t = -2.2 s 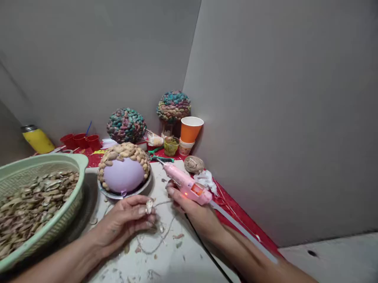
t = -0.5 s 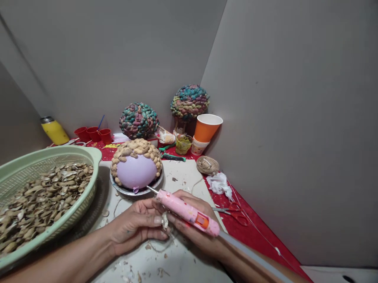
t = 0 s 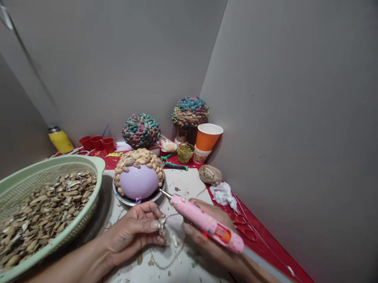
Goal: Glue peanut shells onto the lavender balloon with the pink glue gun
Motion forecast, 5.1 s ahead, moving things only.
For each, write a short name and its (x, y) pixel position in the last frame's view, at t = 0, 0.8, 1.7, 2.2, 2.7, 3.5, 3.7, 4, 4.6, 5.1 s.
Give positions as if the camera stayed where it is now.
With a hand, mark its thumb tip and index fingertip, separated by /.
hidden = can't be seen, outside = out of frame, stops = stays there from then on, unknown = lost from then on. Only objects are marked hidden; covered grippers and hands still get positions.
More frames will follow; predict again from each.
pink glue gun: (191, 234) (192, 246) (186, 252) (185, 241) (181, 210) (174, 229) stops
peanut shell: (162, 226) (140, 222) (141, 217) (139, 204) (133, 195) (139, 204) stops
left hand: (161, 226)/(159, 218) (139, 224)/(141, 215) (142, 220)/(138, 214) (139, 207)/(134, 203) (133, 196)/(128, 193) (137, 205)/(135, 200) stops

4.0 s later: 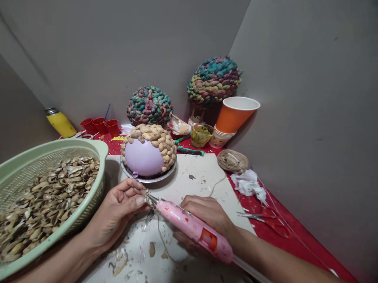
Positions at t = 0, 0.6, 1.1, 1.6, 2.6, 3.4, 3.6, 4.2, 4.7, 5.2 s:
peanut shell: (148, 198) (149, 198) (149, 198) (149, 200) (147, 197) (144, 193) (143, 193) (143, 190) (144, 191) (146, 192)
left hand: (146, 199)/(141, 190) (147, 198)/(140, 189) (147, 199)/(140, 190) (147, 198)/(141, 190) (145, 198)/(139, 188) (144, 195)/(136, 185) (143, 193)/(135, 184) (142, 191)/(134, 183) (142, 193)/(135, 185) (144, 194)/(137, 186)
right hand: (174, 229)/(186, 228) (175, 230)/(190, 231) (176, 225)/(191, 230) (177, 224)/(194, 230) (181, 222)/(198, 231) (178, 226)/(198, 233) (178, 226)/(198, 233) (180, 225)/(199, 234) (178, 228)/(197, 234) (178, 229)/(197, 235)

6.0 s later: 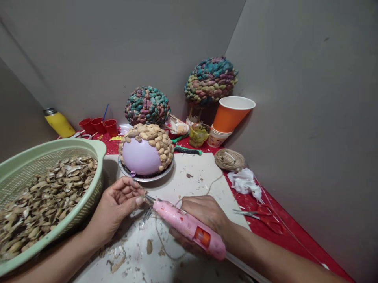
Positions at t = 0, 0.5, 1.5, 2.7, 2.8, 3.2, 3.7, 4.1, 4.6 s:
pink glue gun: (188, 228) (195, 217) (206, 195) stops
lavender balloon covered with peanut shells: (146, 151) (146, 151) (146, 151) (146, 151) (146, 151) (146, 151) (142, 156) (141, 158) (137, 162)
peanut shell: (145, 198) (144, 205) (67, 134) (134, 138) (134, 139) (135, 141) hidden hidden hidden
left hand: (143, 198)/(137, 189) (143, 203)/(136, 194) (69, 146)/(68, 142) (126, 149)/(133, 154) (127, 150)/(132, 156) (127, 153)/(131, 159) (120, 127)/(126, 118) (135, 130)/(140, 125) (136, 134)/(141, 130)

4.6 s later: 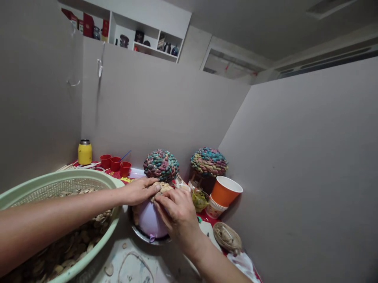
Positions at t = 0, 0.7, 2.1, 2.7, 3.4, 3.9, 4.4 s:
lavender balloon covered with peanut shells: (152, 211) (153, 211) (155, 212) (157, 212) (157, 211) (160, 206) (160, 206)
left hand: (161, 186)/(161, 182) (161, 187)/(160, 181) (152, 199)/(158, 181) (153, 195)/(158, 181) (160, 200)/(159, 181) (163, 185)/(158, 172) outside
right hand: (158, 200)/(155, 201) (158, 202)/(155, 204) (159, 203)/(156, 205) (172, 208)/(167, 205) (167, 211)/(162, 205) (214, 224)/(208, 219) (218, 244)/(214, 244)

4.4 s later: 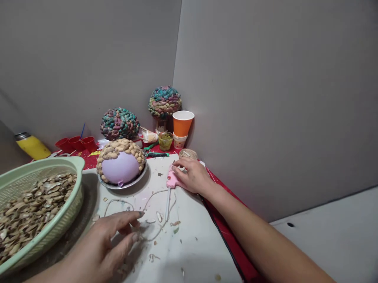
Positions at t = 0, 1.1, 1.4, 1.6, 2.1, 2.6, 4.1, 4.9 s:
pink glue gun: (172, 178) (172, 178) (172, 178) (173, 176) (175, 177) (189, 158) (175, 184) (167, 149)
peanut shell: (159, 217) (160, 218) (160, 221) (160, 219) (163, 219) (158, 207) (136, 189) (88, 146)
left hand: (133, 235)/(140, 218) (155, 223)/(159, 221) (153, 223)/(160, 218) (148, 218)/(157, 214) (158, 220)/(163, 224) (156, 210)/(160, 212) (138, 190)/(137, 192) (91, 138)/(93, 141)
right hand: (174, 167)/(172, 169) (178, 171)/(177, 175) (178, 180)/(181, 180) (180, 184)/(182, 180) (179, 184)/(182, 182) (192, 163)/(186, 162) (160, 190)/(168, 201) (152, 149)/(151, 149)

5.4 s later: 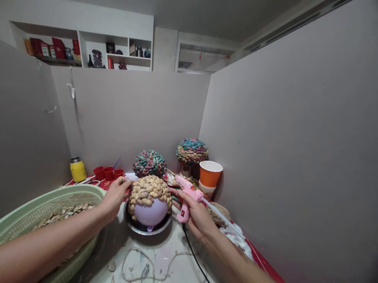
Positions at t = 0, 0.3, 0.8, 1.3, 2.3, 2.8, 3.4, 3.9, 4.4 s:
peanut shell: (131, 183) (131, 186) (131, 186) (131, 184) (151, 189) (152, 190) (148, 191) (148, 196) (152, 246)
left hand: (136, 180)/(130, 185) (136, 184)/(131, 189) (136, 186)/(131, 191) (136, 185)/(131, 186) (151, 193)/(152, 195) (151, 193)/(151, 195) (150, 196)/(149, 197) (145, 201)/(148, 203) (160, 250)/(150, 244)
right hand: (177, 190)/(174, 187) (176, 193)/(173, 193) (174, 194)/(172, 192) (174, 194)/(171, 191) (174, 195)/(169, 193) (175, 196)/(169, 192) (174, 195)/(170, 193) (174, 195)/(171, 195) unknown

